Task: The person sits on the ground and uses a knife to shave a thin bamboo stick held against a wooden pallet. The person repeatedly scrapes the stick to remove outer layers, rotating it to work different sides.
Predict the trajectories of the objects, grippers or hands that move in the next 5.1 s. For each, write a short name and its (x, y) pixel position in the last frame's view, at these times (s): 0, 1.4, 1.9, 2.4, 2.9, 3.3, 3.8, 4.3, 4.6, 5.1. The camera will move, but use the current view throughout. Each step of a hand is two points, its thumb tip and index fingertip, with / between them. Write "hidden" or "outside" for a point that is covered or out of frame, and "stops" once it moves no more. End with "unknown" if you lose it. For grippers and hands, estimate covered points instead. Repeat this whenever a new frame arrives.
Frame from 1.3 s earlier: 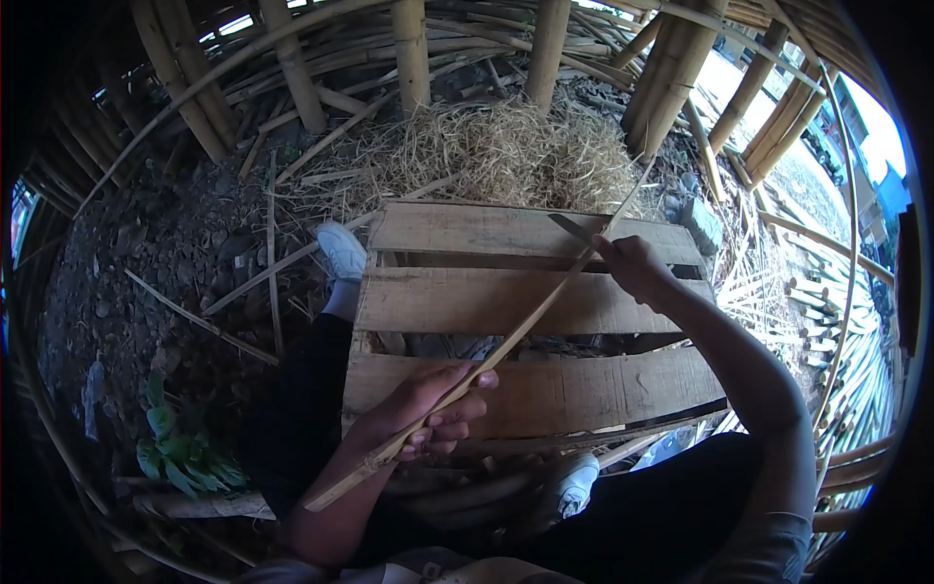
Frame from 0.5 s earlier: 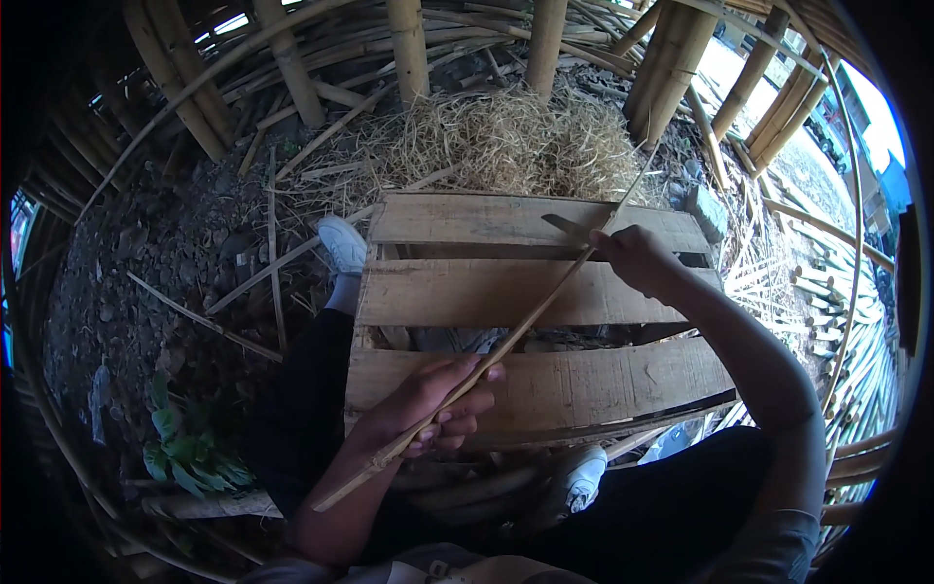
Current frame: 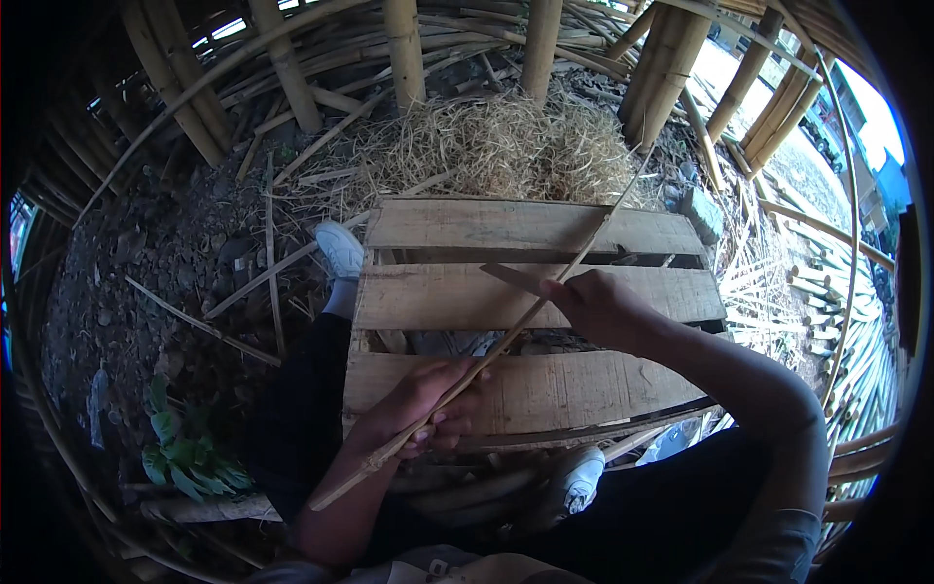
thin bamboo stick: (515, 330) (505, 319) (507, 321) (503, 326) (503, 325) (500, 325) (501, 325) (495, 325) (504, 320) (504, 314)
knife with pink handle: (541, 288) (534, 263) (510, 300) (515, 306) (538, 282) (551, 252) (547, 248) (525, 256) (530, 264) (520, 279)
right hand: (555, 272)/(576, 299) (545, 258)/(564, 294) (527, 278)/(543, 302) (531, 293)/(556, 319) (538, 276)/(557, 305) (548, 260)/(572, 299) (541, 255)/(566, 297) (531, 263)/(552, 299) (526, 277)/(544, 309) (501, 292)/(518, 330)

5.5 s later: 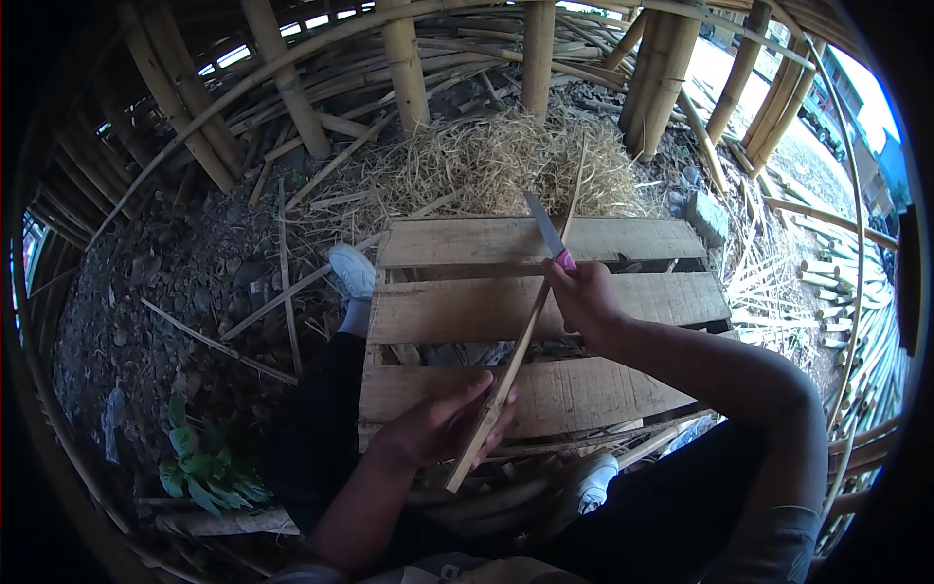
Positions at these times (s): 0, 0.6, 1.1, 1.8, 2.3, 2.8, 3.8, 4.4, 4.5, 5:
thin bamboo stick: (534, 315) (546, 307) (537, 305) (542, 305) (542, 299) (539, 298) (544, 287) (546, 287) (539, 289) (539, 293)
knife with pink handle: (562, 254) (570, 253) (580, 241) (563, 265) (557, 268) (556, 270) (572, 245) (585, 239) (563, 255) (570, 249)
left hand: (482, 370)/(510, 399) (503, 400)/(525, 407) (472, 414)/(480, 382) (465, 426)/(472, 364) (471, 414)/(471, 361) (471, 390)/(462, 345) (479, 378)/(478, 362) stops
right hand: (547, 260)/(554, 295) (556, 260)/(566, 287) (583, 247)/(585, 250) (565, 281)/(564, 265) (563, 282)/(561, 266) (563, 283)/(558, 266) (571, 244)/(593, 265) (578, 243)/(603, 276) stops

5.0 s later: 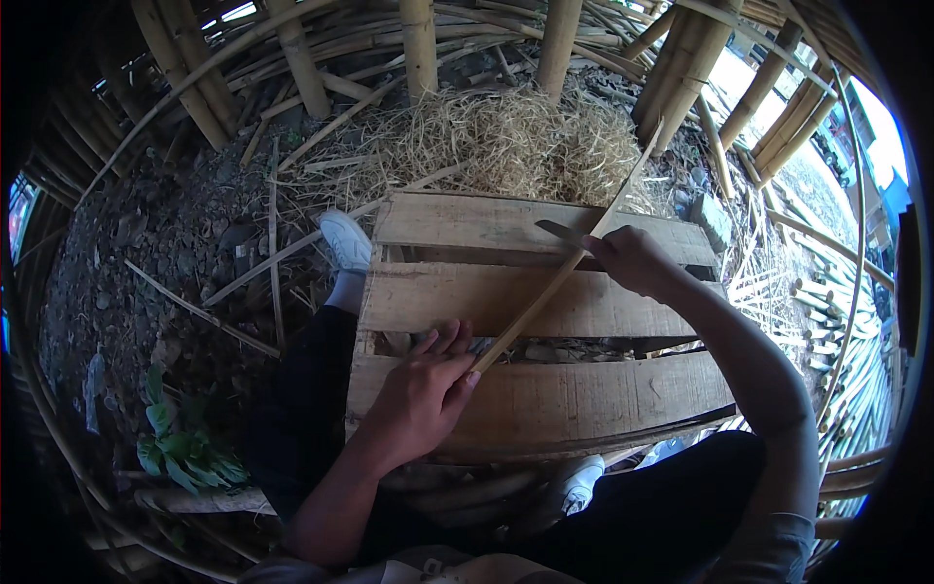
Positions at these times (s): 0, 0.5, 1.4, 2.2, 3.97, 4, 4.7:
thin bamboo stick: (552, 288) (563, 276) (519, 222) (539, 245) (483, 213) stops
knife with pink handle: (582, 241) (621, 216) (611, 299) (656, 249) (572, 269) (564, 274) (518, 259)
left hand: (477, 373)/(474, 360) (481, 373)/(477, 370) (474, 382)/(476, 404) (481, 389)/(478, 412) (432, 368)/(437, 395) stops
right hand: (593, 236)/(615, 268) (625, 227)/(628, 236) (656, 302)/(624, 279) (681, 281)/(654, 251) (607, 302)/(566, 274) (605, 301)/(562, 274) (555, 275)/(519, 254)

